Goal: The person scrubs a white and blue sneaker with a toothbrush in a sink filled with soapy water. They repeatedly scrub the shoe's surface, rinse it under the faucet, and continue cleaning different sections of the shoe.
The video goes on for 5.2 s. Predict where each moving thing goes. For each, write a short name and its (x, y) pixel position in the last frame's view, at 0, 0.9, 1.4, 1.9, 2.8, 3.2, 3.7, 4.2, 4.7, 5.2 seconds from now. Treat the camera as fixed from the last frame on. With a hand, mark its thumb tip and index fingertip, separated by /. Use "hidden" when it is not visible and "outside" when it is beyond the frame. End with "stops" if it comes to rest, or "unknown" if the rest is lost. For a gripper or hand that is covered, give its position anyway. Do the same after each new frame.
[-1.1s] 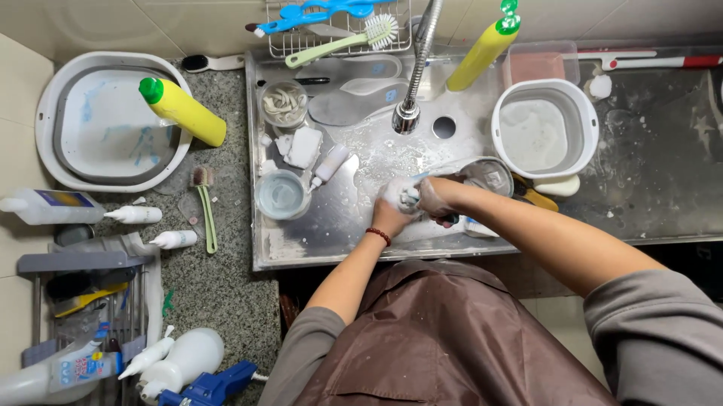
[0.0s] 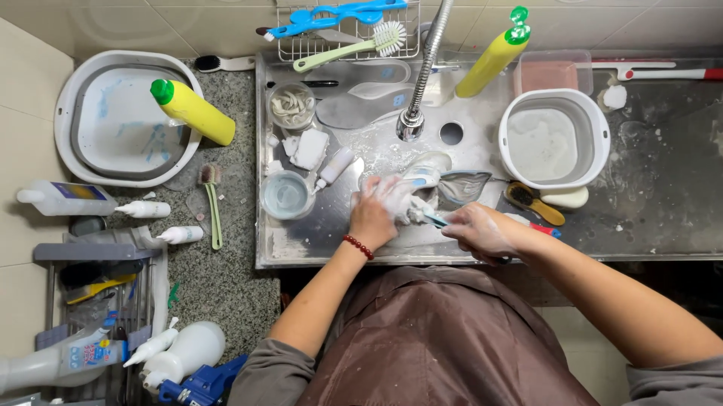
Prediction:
white and blue sneaker: (419, 184) (420, 182) (426, 187) (430, 183) stops
light blue toothbrush: (437, 221) (434, 222) (439, 221) (443, 222) (451, 223) (441, 228) (430, 230) (424, 225) (418, 232) (449, 207)
left hand: (393, 221)/(408, 188) (403, 222)/(417, 188) (401, 224)/(423, 192) (410, 221)/(426, 189) (409, 226)/(428, 195) (412, 226)/(429, 196) (412, 226)/(424, 197) (413, 224)/(421, 198) (408, 231)/(417, 206) (401, 227)/(414, 211)
right hand: (444, 231)/(441, 237) (447, 233)/(436, 217) (461, 230)/(442, 206) (448, 235)/(445, 220) (459, 235)/(468, 235) (445, 234)/(456, 238) (433, 239)/(446, 242) (441, 239)/(444, 232) (440, 242)/(437, 232) (469, 218)/(460, 202)

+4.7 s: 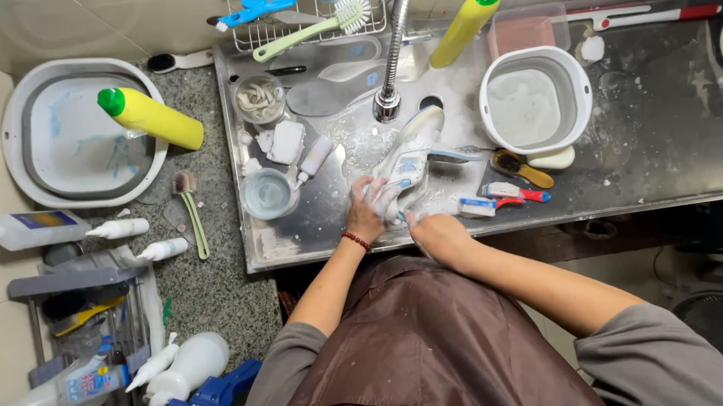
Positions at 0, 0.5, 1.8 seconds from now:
light blue toothbrush: (403, 215) (430, 186) (422, 213)
left hand: (392, 216)/(398, 190) (385, 213)/(396, 195) (393, 190)/(393, 164)
right hand: (426, 222)/(422, 212) (452, 195)/(441, 179) (432, 216)/(428, 211)

